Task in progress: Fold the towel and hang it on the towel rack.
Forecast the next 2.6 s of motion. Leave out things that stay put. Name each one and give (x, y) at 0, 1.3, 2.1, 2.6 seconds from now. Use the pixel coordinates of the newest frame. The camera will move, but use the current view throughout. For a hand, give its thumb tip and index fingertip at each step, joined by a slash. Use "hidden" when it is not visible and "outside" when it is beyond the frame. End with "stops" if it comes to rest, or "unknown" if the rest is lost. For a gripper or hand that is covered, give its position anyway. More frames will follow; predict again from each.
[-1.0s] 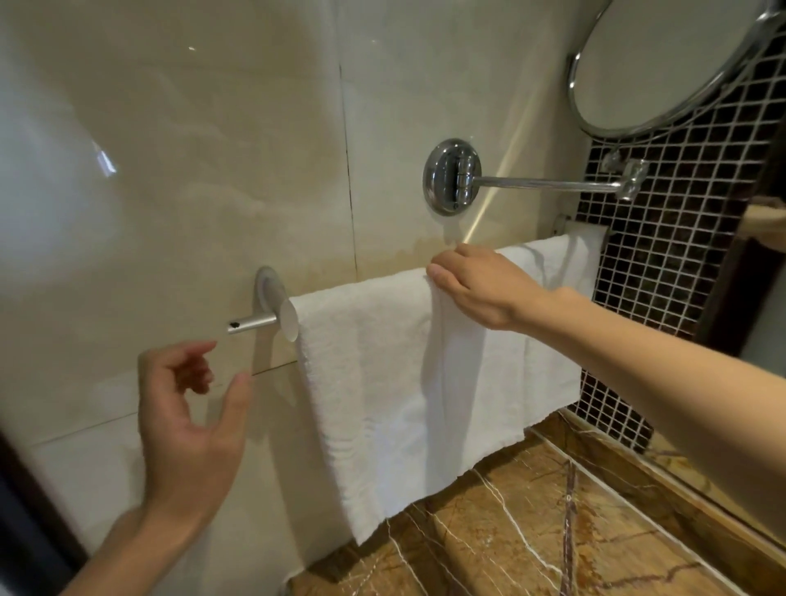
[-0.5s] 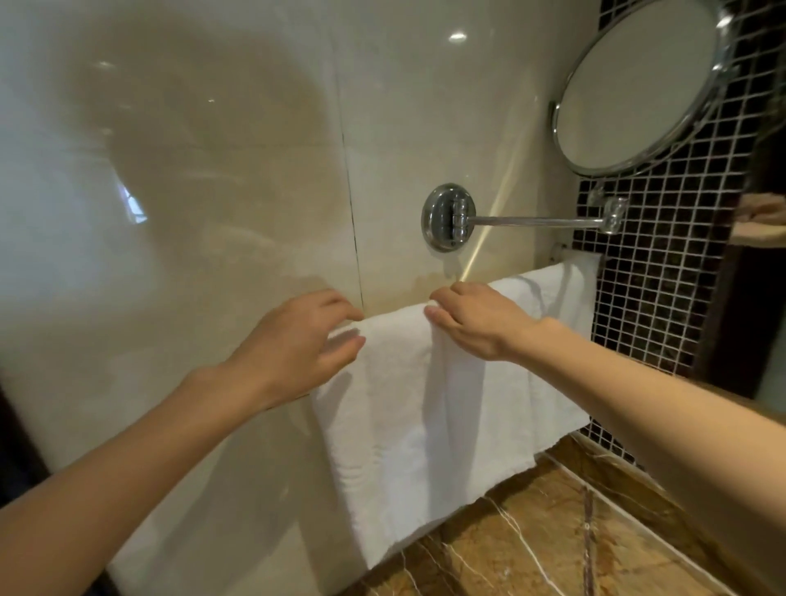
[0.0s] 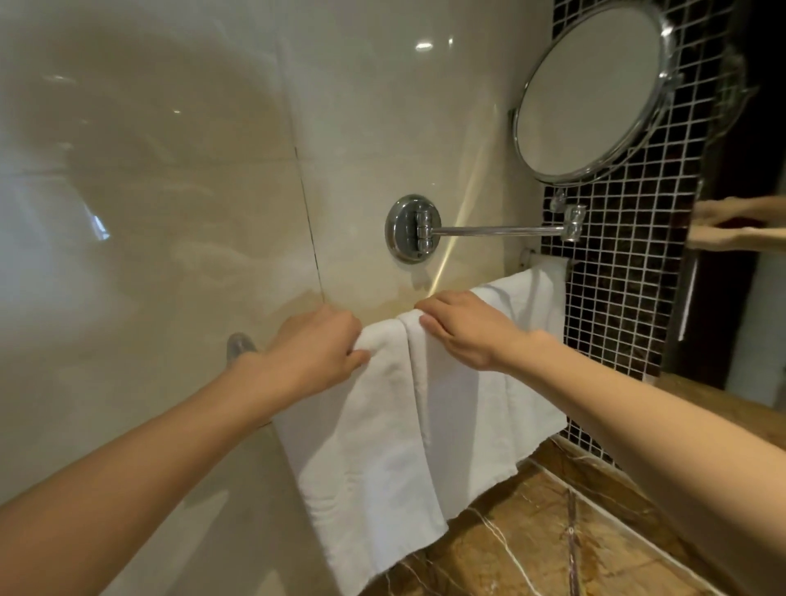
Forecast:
white folded towel: (366, 442) (359, 425) (356, 446) (343, 472)
left hand: (371, 345)/(341, 348) (416, 319)/(392, 328) (359, 352)/(338, 342) (332, 357)/(318, 360)
right hand: (423, 313)/(424, 315) (433, 321)/(427, 289) (403, 348)/(374, 312) (354, 370)/(349, 335)

